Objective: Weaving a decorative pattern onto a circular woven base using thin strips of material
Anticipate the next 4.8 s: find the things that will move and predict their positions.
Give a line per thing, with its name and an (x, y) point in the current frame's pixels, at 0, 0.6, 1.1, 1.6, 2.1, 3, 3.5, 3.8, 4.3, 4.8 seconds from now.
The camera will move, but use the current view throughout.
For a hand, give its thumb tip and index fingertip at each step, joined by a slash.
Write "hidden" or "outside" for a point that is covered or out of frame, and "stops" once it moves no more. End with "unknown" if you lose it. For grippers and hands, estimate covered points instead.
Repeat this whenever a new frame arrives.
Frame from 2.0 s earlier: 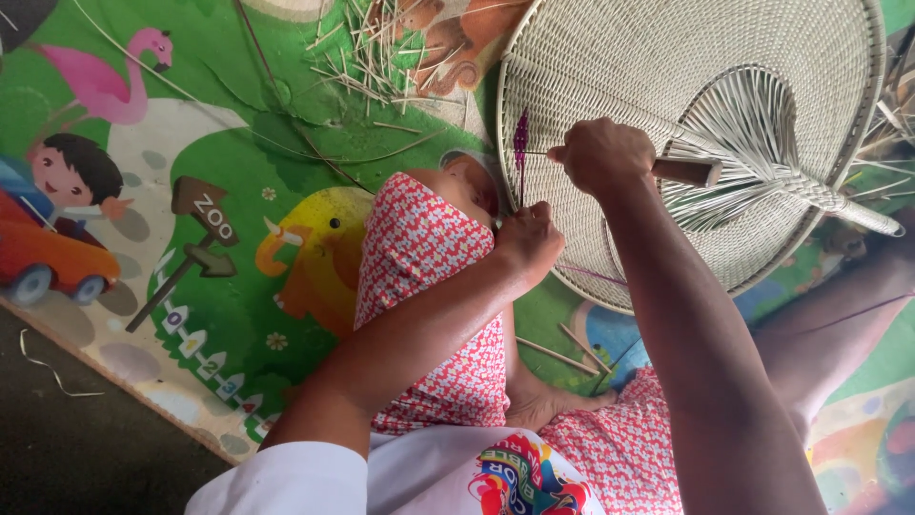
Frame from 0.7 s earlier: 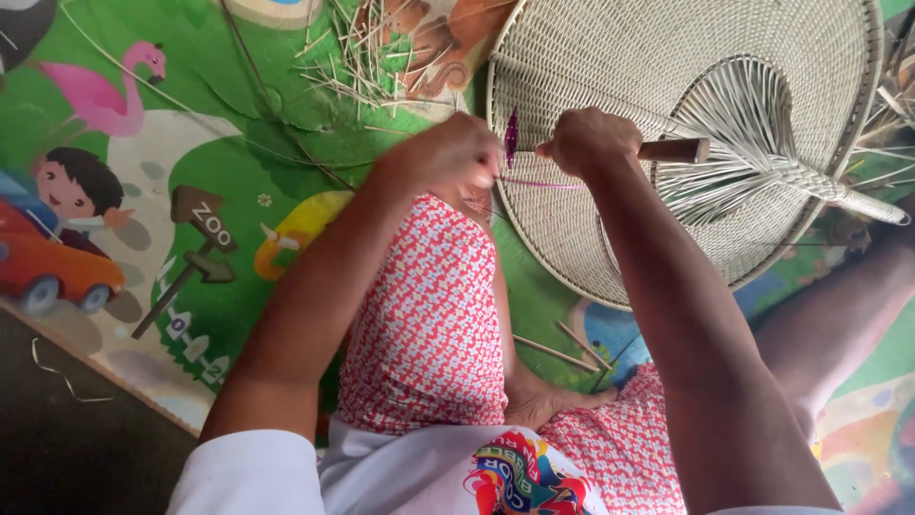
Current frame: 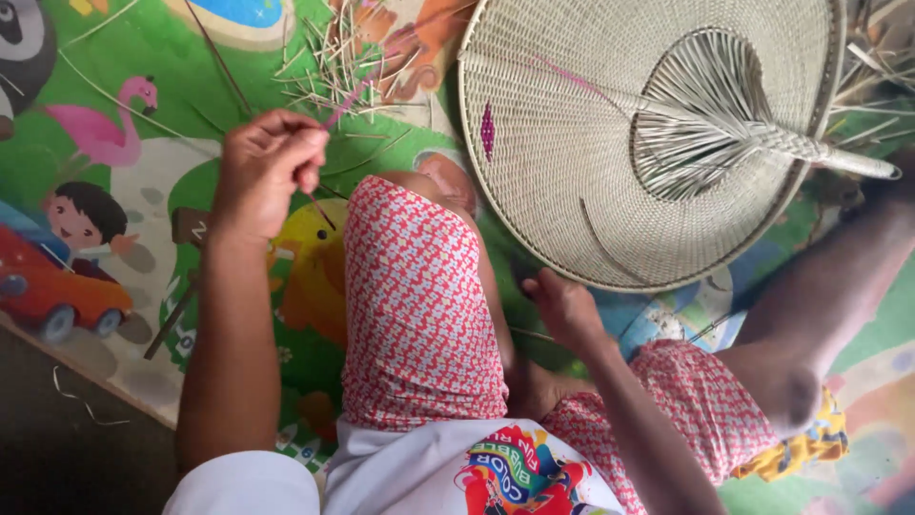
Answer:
curved knife with wooden handle: (532, 280) (595, 328) stops
thin magenta weaving strip: (357, 89) (591, 346) (528, 276) (208, 224) (569, 282) (589, 341) (547, 379) (551, 373) (546, 339) (503, 354)
left hand: (324, 137)/(323, 129) (533, 340)/(521, 353) (397, 380)/(392, 410) outside (546, 398)/(538, 392) (534, 396)/(531, 400) (526, 357)/(526, 366) (536, 361)/(529, 373) (512, 389)/(510, 403) (467, 306)/(479, 310)
right hand: (530, 286)/(543, 295) (537, 361)/(536, 332) (640, 245)/(632, 247) (710, 264)/(700, 261) (590, 291)/(575, 288) (711, 281)/(702, 279) (569, 373)/(543, 342) (578, 337)/(564, 322) (758, 289)/(749, 283) (517, 366)/(514, 345)

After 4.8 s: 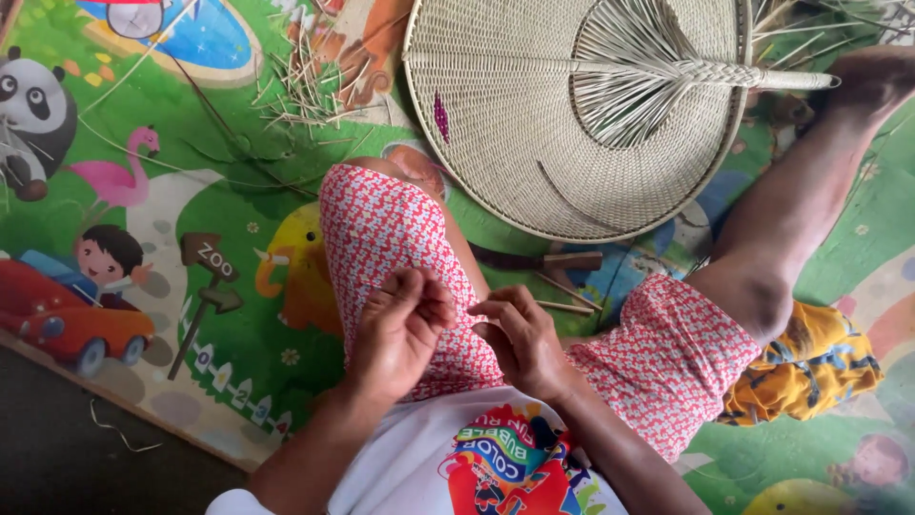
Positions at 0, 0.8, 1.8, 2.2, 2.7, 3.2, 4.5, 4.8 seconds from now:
round woven palm fan: (575, 67) (575, 67) (575, 67) (575, 67) (575, 67) (566, 23) outside outside
thin magenta weaving strip: (460, 315) (465, 238) (401, 73) outside outside (419, 1) outside outside
small pointed bamboo stick: (560, 306) (560, 306) (570, 294) (533, 262) (596, 234) (662, 204) hidden hidden
left hand: (415, 277)/(430, 279) (367, 184)/(336, 186) (420, 108)/(412, 106) (440, 169)/(444, 166) (463, 156)/(454, 162) (470, 175)/(473, 181) outside outside
right hand: (475, 322)/(469, 304) (535, 289)/(528, 299) (527, 302)/(535, 297) (537, 275)/(532, 257) (582, 248)/(598, 242) (619, 203)/(642, 207) (669, 175)/(673, 158) (574, 198)/(583, 186)

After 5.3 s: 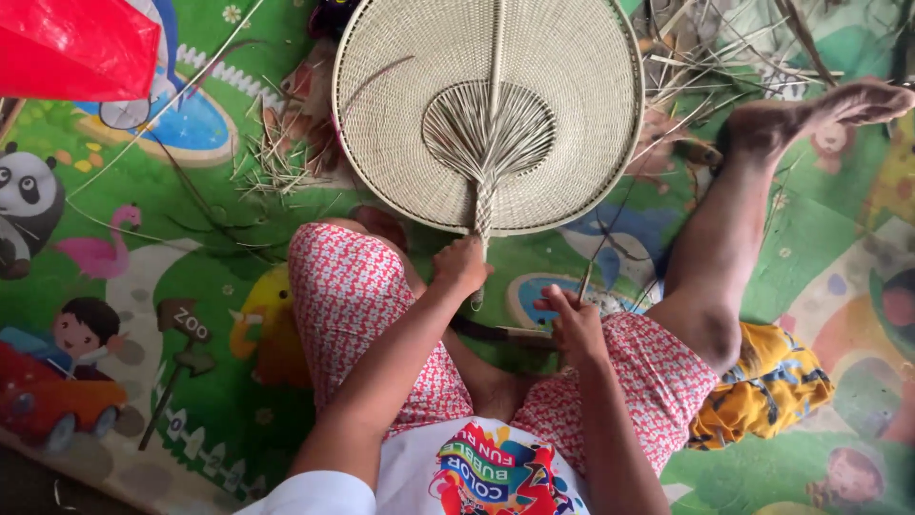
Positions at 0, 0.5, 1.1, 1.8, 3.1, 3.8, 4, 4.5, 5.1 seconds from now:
round woven palm fan: (489, 89) (509, 58) (462, 185) (465, 216) stops
curved knife with wooden handle: (497, 335) (497, 335) (497, 335) (525, 327) (717, 253) stops
thin magenta weaving strip: (337, 132) (370, 118) (181, 134) (244, 121) (250, 134) (249, 141) (262, 139) (368, 287) (452, 302)
small pointed bamboo stick: (585, 282) (629, 283) (599, 268) hidden (567, 279) (566, 286) (571, 286) (552, 347) (555, 345)
left hand: (484, 264)/(468, 256) (362, 168)/(360, 143) (284, 231)/(270, 205) (296, 300)/(280, 292) (288, 312)/(273, 308) (275, 304)/(273, 308) (292, 298)/(292, 303) (487, 335)/(481, 342) (525, 327)/(516, 334)
right hand: (555, 287)/(546, 292) (612, 271)/(592, 277) (579, 282)/(580, 285) (551, 325)/(542, 321) (543, 294)/(554, 299) (540, 297)/(549, 301) (542, 294)/(549, 297) (515, 347)/(518, 346) (537, 341)/(525, 350)

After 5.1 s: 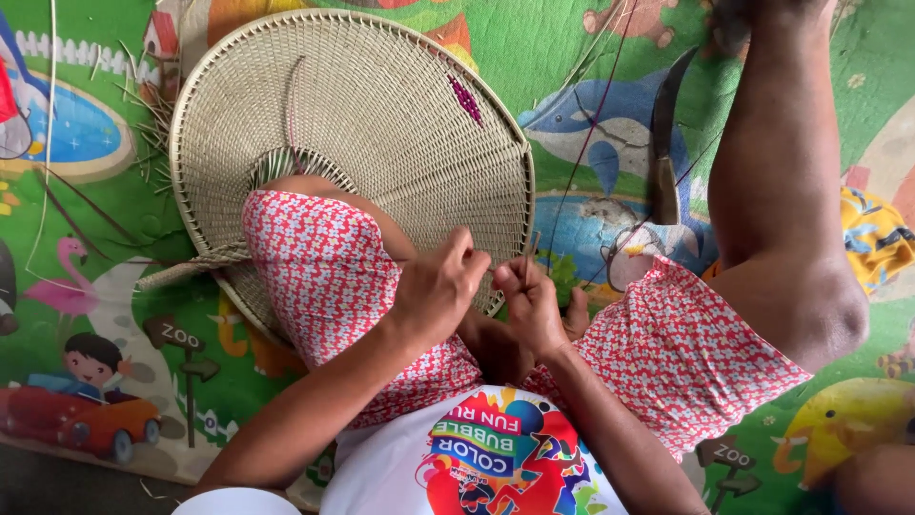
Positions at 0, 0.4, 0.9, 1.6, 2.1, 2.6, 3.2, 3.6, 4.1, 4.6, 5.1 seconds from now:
thin magenta weaving strip: (393, 260) (424, 228) (417, 179) (450, 32) (430, 22) (409, 36) (409, 46) (449, 66) (433, 60) (451, 63) (480, 55)
small pointed bamboo stick: (526, 266) (545, 259) (544, 247) (536, 270) (541, 267) (538, 267) (552, 290) (529, 228) (520, 212) (519, 207) (522, 205)
left hand: (481, 263)/(473, 274) (502, 267)/(500, 260) (482, 238)/(477, 238) (482, 173)/(481, 169) (486, 180)/(486, 173) (481, 199)/(482, 190) (488, 221)/(481, 213) (496, 192)/(493, 189) (495, 169)/(491, 168) (501, 173)/(489, 170) (507, 164)/(497, 160)
right hand: (504, 268)/(495, 281) (511, 267)/(503, 274) (531, 254)/(512, 265) (557, 249)/(529, 254) (556, 248)/(528, 254) (554, 247)/(527, 254) (537, 255)/(522, 244) (532, 244)/(527, 238) (529, 234)/(521, 207) stops

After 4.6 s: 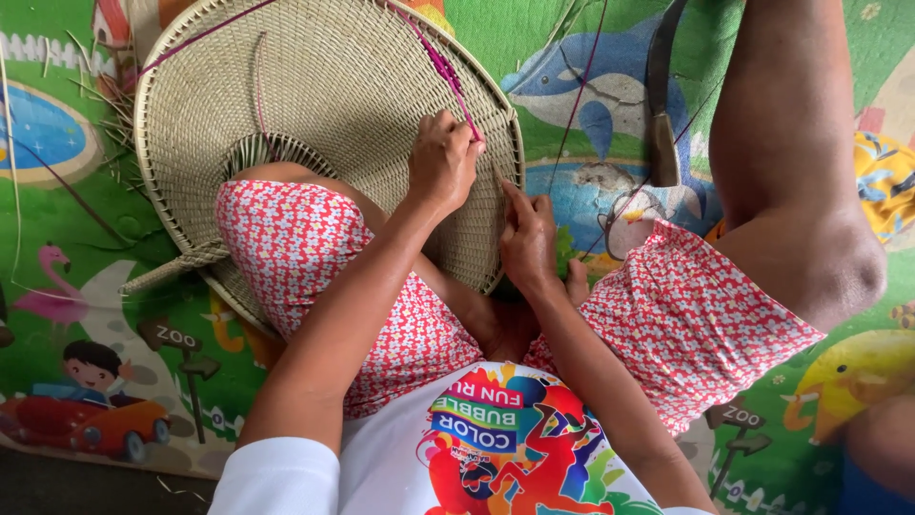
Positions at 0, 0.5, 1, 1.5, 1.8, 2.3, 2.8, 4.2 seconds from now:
thin magenta weaving strip: (417, 31) (449, 21) (444, 18) (456, 22) (459, 23) (451, 21) (421, 6) (446, 70)
small pointed bamboo stick: (502, 183) (504, 180) (517, 187) (534, 209) (536, 212) (538, 209) (528, 158) (576, 278)
left hand: (481, 149)/(468, 146) (487, 138)/(476, 135) (488, 144)/(478, 141) (487, 128)/(477, 127) (483, 124)/(479, 123) (492, 143)/(481, 140) (489, 148)/(475, 148) (516, 193)/(521, 204)
right hand: (519, 209)/(505, 179) (519, 207)/(505, 177) (523, 210)/(516, 182) (530, 208)/(529, 182) (529, 211)/(529, 184) (527, 206)/(532, 181) (500, 174)/(491, 192) (533, 288)/(532, 301)

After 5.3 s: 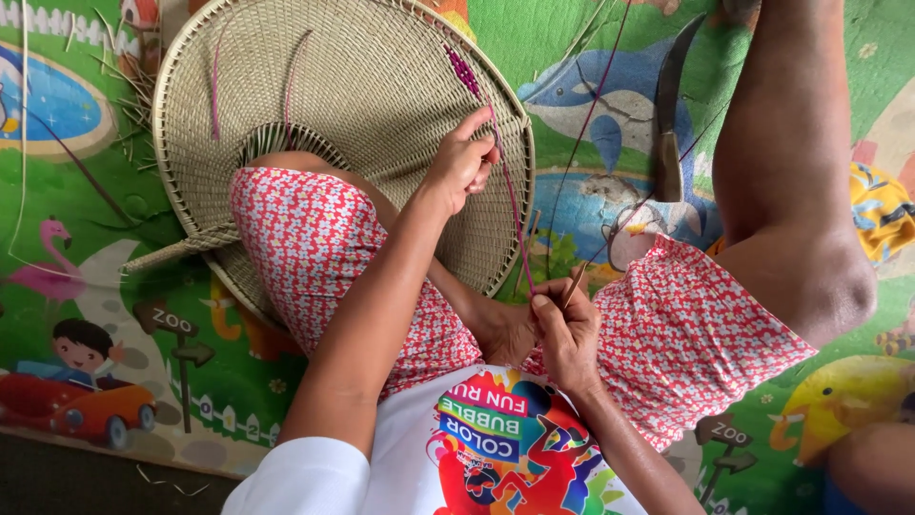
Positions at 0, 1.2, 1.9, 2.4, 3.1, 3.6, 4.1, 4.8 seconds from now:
thin magenta weaving strip: (493, 122) (485, 113) (495, 121) (488, 137) (484, 132) (481, 77) (482, 88) (488, 106)
small pointed bamboo stick: (572, 288) (561, 292) (559, 293) (559, 294) (564, 283) (514, 222) (512, 210) (530, 224)
left hand: (487, 136)/(489, 113) (498, 176)/(499, 155) (492, 171)/(494, 137) (467, 168)/(476, 120) (509, 176)/(515, 189) (503, 101)/(512, 105) (495, 152)/(494, 152) (499, 202)/(497, 202)
right hand: (537, 296)/(530, 296) (530, 304)/(522, 302) (528, 306)/(520, 305) (528, 306)/(520, 307) (530, 291)/(521, 291) (520, 265)/(519, 224) (520, 243)/(521, 203) (503, 223)/(500, 225)

